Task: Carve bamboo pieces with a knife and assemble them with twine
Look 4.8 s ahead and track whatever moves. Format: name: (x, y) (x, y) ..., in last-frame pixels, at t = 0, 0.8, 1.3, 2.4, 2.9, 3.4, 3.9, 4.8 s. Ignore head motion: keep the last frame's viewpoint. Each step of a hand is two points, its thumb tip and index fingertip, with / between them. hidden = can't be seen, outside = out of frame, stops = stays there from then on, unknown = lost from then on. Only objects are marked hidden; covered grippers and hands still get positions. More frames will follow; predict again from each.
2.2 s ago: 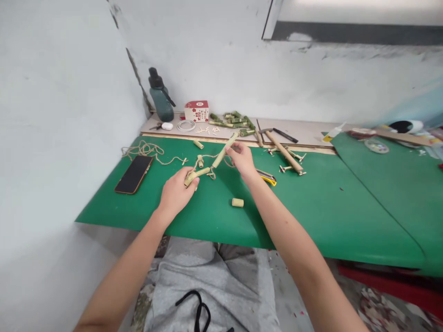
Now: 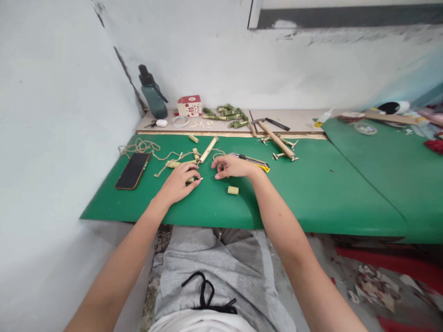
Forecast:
short thick bamboo segment: (233, 190) (212, 180) (209, 183) (212, 178) (211, 178) (210, 178) (208, 179) (204, 180)
left hand: (199, 181)/(200, 180) (198, 179)/(201, 178) (200, 180)/(201, 182) (204, 185)/(209, 177) (204, 185)/(208, 179) (204, 185)/(208, 179) (205, 187)/(208, 181) (206, 186)/(204, 184)
right hand: (216, 177)/(213, 170) (212, 184)/(210, 179) (208, 186)/(206, 182) (209, 181)/(209, 176) (209, 182)/(208, 176) (208, 182)/(207, 177) (207, 182)/(205, 177) (203, 184)/(203, 177)

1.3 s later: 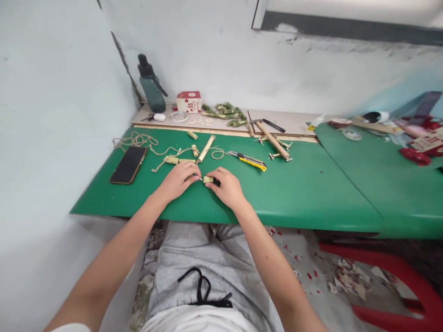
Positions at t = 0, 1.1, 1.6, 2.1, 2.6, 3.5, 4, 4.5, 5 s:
short thick bamboo segment: (208, 180) (211, 175) (210, 174) (209, 175) (208, 176) (204, 177) (192, 165) (197, 169) (195, 169)
left hand: (199, 176)/(200, 178) (203, 182)/(208, 174) (203, 182)/(207, 175) (203, 181)/(207, 175) (204, 183)/(207, 178) (205, 182)/(203, 180) (192, 163)/(192, 166) (197, 168)/(195, 168) (195, 166)/(194, 161)
right hand: (206, 183)/(204, 178) (208, 178)/(207, 172) (207, 179)/(207, 173) (207, 179)/(206, 174) (206, 179)/(204, 173) (203, 180)/(202, 173) (203, 173)/(201, 172) stops

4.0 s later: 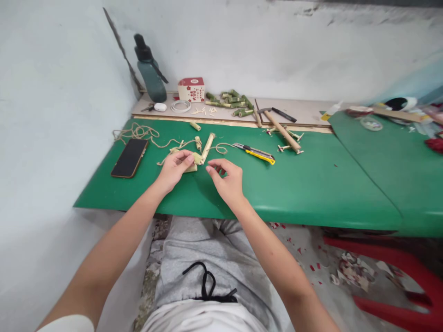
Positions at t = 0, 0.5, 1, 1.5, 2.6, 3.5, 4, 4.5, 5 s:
short thick bamboo segment: (197, 159) (202, 163) (200, 162) (204, 165) (203, 172) (207, 175) (202, 169) (199, 171) (209, 164)
left hand: (196, 157)/(196, 159) (201, 162)/(200, 162) (199, 160)/(198, 154) (203, 167)/(205, 158) (194, 174)/(197, 168) (201, 176)/(202, 168) (204, 167)/(196, 166) (203, 168)/(196, 168) (205, 170)/(201, 166)
right hand: (208, 167)/(206, 166) (206, 168)/(204, 168) (204, 167)/(205, 171) (208, 164)/(211, 169) (208, 171)/(209, 174) (205, 177)/(202, 177) (206, 169)/(202, 170) (201, 176)/(200, 173) (212, 167)/(212, 163)

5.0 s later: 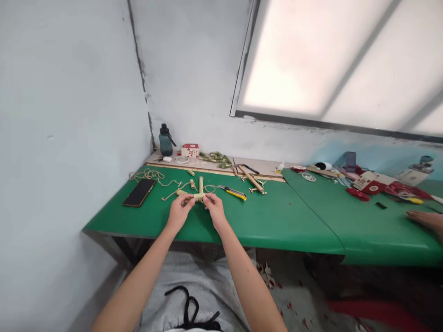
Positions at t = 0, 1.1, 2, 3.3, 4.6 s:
length of twine: (208, 189) (196, 203) (195, 204) (193, 205) (197, 203)
right hand: (201, 198)/(201, 197) (199, 202)/(196, 198) (195, 206)/(193, 200) (197, 203)/(194, 199) (198, 203)/(197, 199)

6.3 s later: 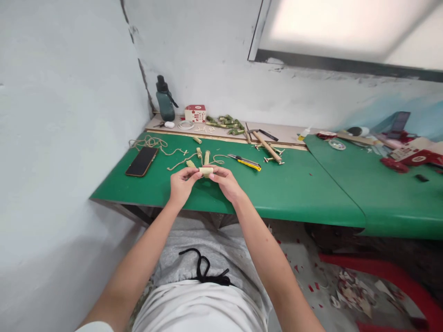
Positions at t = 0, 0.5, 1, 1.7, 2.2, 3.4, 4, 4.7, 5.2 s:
left hand: (203, 173)/(199, 172) (205, 175)/(204, 173) (203, 174)/(203, 173) (195, 168)/(195, 171) (195, 169)/(197, 171) (193, 165)/(195, 172) (201, 170)/(200, 170) (203, 174)/(202, 175) (204, 174)/(203, 166)

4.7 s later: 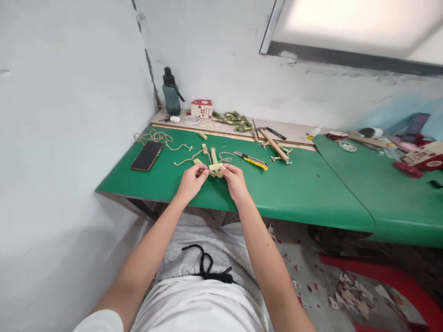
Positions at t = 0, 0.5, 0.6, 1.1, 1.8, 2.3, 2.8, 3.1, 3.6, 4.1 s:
short thick bamboo segment: (215, 167) (214, 167) (212, 168) (211, 169) (212, 167) (209, 165) (199, 166) (197, 165) (203, 168) (202, 169)
length of twine: (209, 169) (208, 170) (207, 170) (206, 171) (205, 166) (201, 164) (190, 163) (188, 161) (208, 171) (208, 175)
left hand: (209, 171)/(208, 172) (210, 171)/(209, 163) (211, 171)/(212, 165) (211, 170)/(212, 167) (205, 167)/(205, 170) (203, 161)/(202, 167) (191, 158)/(191, 164) (189, 157)/(190, 163) (208, 166)/(205, 166) (209, 169)/(201, 163)
right hand: (218, 167)/(217, 166) (216, 168)/(215, 168) (215, 169)/(215, 169) (215, 170)/(214, 170) (215, 169)/(215, 169) (211, 171)/(211, 170) (205, 176)/(197, 171) (202, 180)/(195, 171) (207, 175)/(201, 174) (211, 173)/(209, 167)

